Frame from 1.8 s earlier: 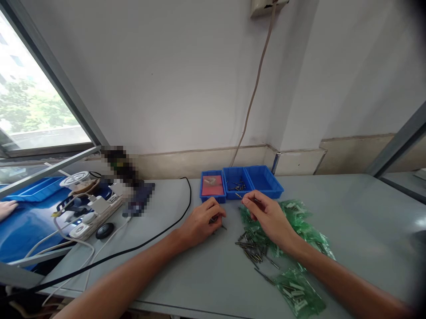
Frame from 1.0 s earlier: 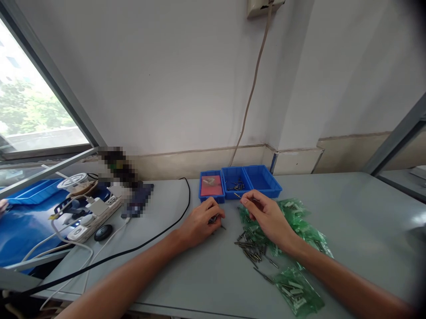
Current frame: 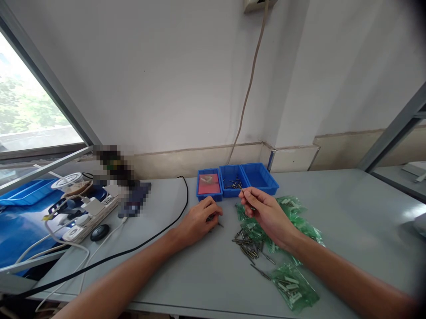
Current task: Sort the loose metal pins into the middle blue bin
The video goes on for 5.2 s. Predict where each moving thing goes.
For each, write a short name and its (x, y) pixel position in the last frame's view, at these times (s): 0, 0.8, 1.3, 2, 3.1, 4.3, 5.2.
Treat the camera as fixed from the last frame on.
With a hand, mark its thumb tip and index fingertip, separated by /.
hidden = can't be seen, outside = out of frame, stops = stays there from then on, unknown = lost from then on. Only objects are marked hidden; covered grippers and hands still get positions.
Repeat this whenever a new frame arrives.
thin metal pin: (242, 191) (240, 190) (238, 191) (238, 192) (236, 191) (237, 198) (239, 192)
left hand: (216, 215)/(222, 216) (216, 215)/(223, 215) (216, 215)/(224, 215) (217, 217)/(223, 217) (217, 211)/(223, 209) stops
right hand: (244, 189)/(241, 198) (243, 192)/(242, 195) (242, 193)/(240, 196) (240, 195)/(239, 197) (240, 195)/(237, 196) (238, 200)/(240, 202) (241, 195)/(237, 198)

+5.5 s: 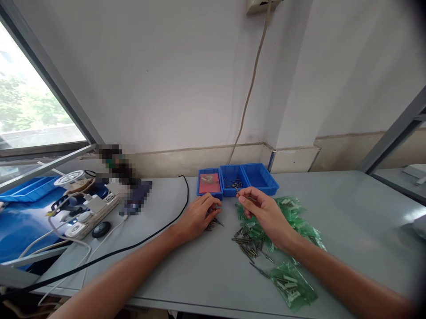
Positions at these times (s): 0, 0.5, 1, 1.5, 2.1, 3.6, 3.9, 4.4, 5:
thin metal pin: (238, 193) (237, 197) (237, 198) (237, 194) (233, 199) (226, 213) (226, 215) (235, 198) (236, 193)
left hand: (219, 210)/(220, 207) (219, 210)/(221, 207) (215, 206)/(221, 208) (216, 205)/(218, 205) (216, 205)/(220, 201) (224, 217)/(218, 221) (225, 218)/(220, 221) (226, 232)/(220, 217) (224, 216)/(221, 216)
right hand: (240, 196)/(240, 199) (238, 200)/(241, 202) (237, 200)/(240, 202) (240, 196)/(237, 199) (239, 201)/(239, 204) (231, 210)/(228, 216) (231, 214)/(229, 220) (240, 199)/(238, 203) (240, 194)/(238, 197)

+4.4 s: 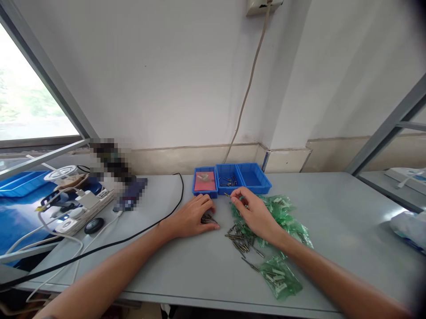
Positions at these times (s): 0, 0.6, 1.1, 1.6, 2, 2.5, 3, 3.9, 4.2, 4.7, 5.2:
thin metal pin: (229, 196) (230, 191) (231, 191) (230, 194) (231, 193) (229, 196) (235, 189) (241, 188) (236, 188) (231, 196) (233, 192)
left hand: (219, 228)/(214, 214) (217, 213)/(215, 213) (216, 217)/(213, 214) (216, 214)/(215, 214) stops
right hand: (233, 197)/(232, 200) (234, 192)/(232, 194) (233, 195)/(234, 195) (232, 194)/(230, 199) (233, 193)/(231, 198) (234, 196)/(232, 200) (237, 189)/(236, 196) (240, 184)/(244, 200) (236, 187)/(238, 196) (231, 197)/(235, 198) (233, 193)/(236, 197)

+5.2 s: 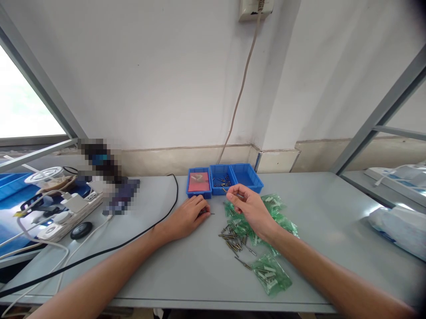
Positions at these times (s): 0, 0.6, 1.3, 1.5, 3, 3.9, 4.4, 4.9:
right hand: (226, 193)/(230, 197) (229, 189)/(230, 196) (233, 186)/(236, 201) (233, 185)/(237, 201) (228, 190)/(232, 201) stops

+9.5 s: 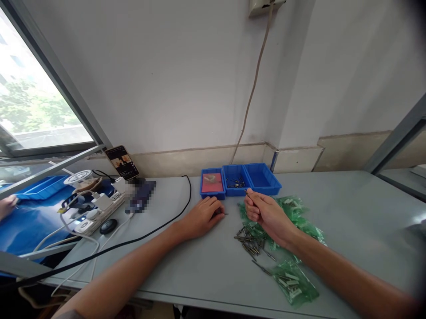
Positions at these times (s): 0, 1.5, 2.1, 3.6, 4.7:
right hand: (247, 187)/(253, 205) (243, 192)/(241, 197) (242, 192)/(242, 199) (242, 192)/(243, 200) (247, 186)/(251, 195)

